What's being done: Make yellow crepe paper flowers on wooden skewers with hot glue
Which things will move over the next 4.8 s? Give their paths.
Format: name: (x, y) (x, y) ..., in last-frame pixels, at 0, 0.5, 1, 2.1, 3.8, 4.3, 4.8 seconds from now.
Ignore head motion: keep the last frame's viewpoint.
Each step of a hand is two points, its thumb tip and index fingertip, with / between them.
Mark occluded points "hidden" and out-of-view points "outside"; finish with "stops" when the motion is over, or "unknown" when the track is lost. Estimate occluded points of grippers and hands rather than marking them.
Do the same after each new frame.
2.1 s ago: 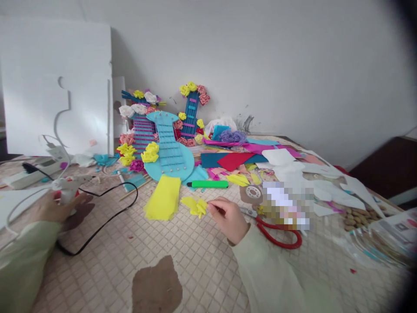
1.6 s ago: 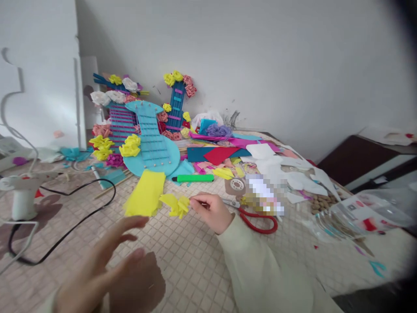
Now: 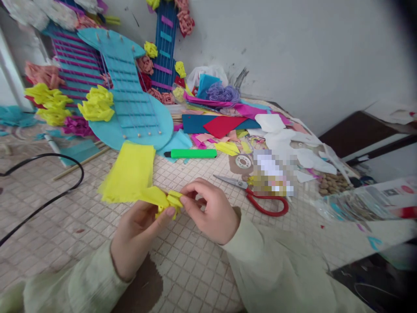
yellow crepe paper flower: (164, 202) (152, 200) (135, 215) (137, 218) (136, 207) (137, 207) (126, 201)
wooden skewer: hidden hidden (168, 203) (163, 208) (187, 207) (192, 210) (181, 200)
left hand: (174, 209)/(173, 204) (171, 204)/(170, 205) (158, 209)/(155, 201) (159, 210)/(161, 205) (159, 203)/(160, 202) (160, 203)/(161, 204) (152, 196)/(154, 193)
right hand: (184, 199)/(181, 199) (174, 204)/(173, 200) (167, 203)/(163, 205) (176, 210)/(161, 205) unknown

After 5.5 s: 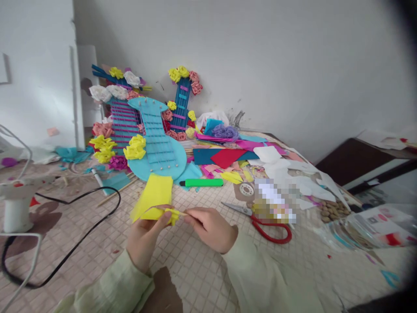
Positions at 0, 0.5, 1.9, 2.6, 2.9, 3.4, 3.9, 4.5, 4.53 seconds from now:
yellow crepe paper flower: (163, 215) (178, 222) (180, 242) (183, 247) (183, 235) (188, 238) stops
wooden skewer: (181, 213) (205, 201) (202, 237) (186, 245) (197, 224) (199, 221) (193, 234) (201, 217) (201, 218)
left hand: (170, 213)/(171, 209) (174, 215)/(177, 217) (179, 246)/(189, 232) (186, 251)/(195, 238) (182, 236)/(187, 225) (181, 227)/(180, 223) (183, 234)/(182, 232) (183, 236)/(191, 227) (184, 236)/(192, 228)
right hand: (186, 218)/(188, 228) (200, 209)/(198, 205) (192, 254)/(195, 242) (188, 272)/(194, 247) (188, 256)/(195, 240) (189, 234)/(194, 229) (187, 247)/(185, 219) (187, 238)/(186, 216) (186, 239)/(186, 217)

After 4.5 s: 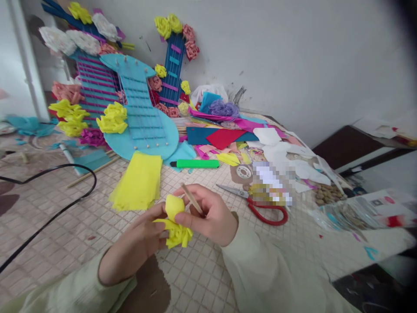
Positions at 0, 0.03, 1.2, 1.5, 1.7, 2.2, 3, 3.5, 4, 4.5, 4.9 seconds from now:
yellow crepe paper flower: (175, 226) (175, 226) (168, 215) (166, 214) (163, 215) (164, 211) (162, 210) (161, 214) (160, 214) (159, 217) (160, 218)
wooden skewer: (193, 200) (192, 201) (177, 199) (173, 202) (173, 199) (172, 198) (167, 204) stops
left hand: (169, 222)/(180, 212) (171, 222)/(181, 212) (175, 220)/(173, 216) (171, 222)/(170, 213) (159, 219)/(163, 211) (174, 217)/(169, 215) (166, 214)/(165, 203) (165, 209)/(165, 206) (164, 211)/(164, 207) stops
right hand: (174, 224)/(174, 199) (174, 225)/(174, 200) (175, 224)/(174, 191) (173, 223)/(170, 197) (176, 222)/(171, 197) (176, 220)/(171, 197) (180, 207)/(181, 212) (185, 211)/(167, 203) (184, 211)/(169, 203) (181, 212)/(167, 212) (180, 213)/(169, 205)

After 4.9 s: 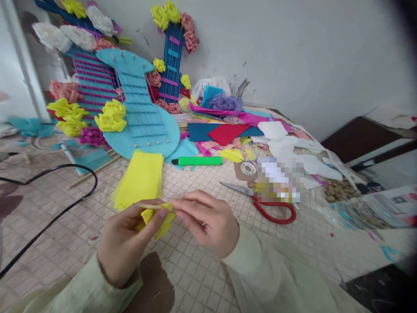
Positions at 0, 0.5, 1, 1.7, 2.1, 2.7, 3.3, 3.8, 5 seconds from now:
yellow crepe paper flower: (160, 218) (164, 222) (164, 223) (166, 220) (165, 221) (170, 215) (166, 215) stops
wooden skewer: (168, 206) (177, 210) (174, 211) (169, 216) (167, 215) (175, 209) (170, 210) stops
left hand: (164, 210)/(166, 210) (172, 217)/(171, 213) (172, 220)/(172, 212) (172, 221)/(171, 208) (173, 220)/(171, 205) (173, 215)/(170, 201) (169, 211)/(165, 201) (169, 210)/(164, 200) (170, 209)/(167, 197)
right hand: (181, 214)/(170, 205) (180, 213)/(182, 196) (181, 213)/(181, 201) (183, 208)/(179, 211) (178, 216)/(178, 210) (180, 213)/(181, 196) (179, 213)/(176, 196) (177, 212)/(179, 195) (179, 211)/(186, 213)

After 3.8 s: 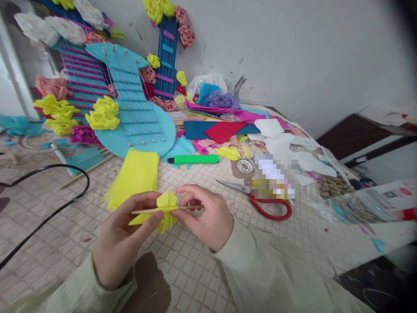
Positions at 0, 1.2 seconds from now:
right hand: (172, 212)/(175, 194) (175, 210)/(182, 212)

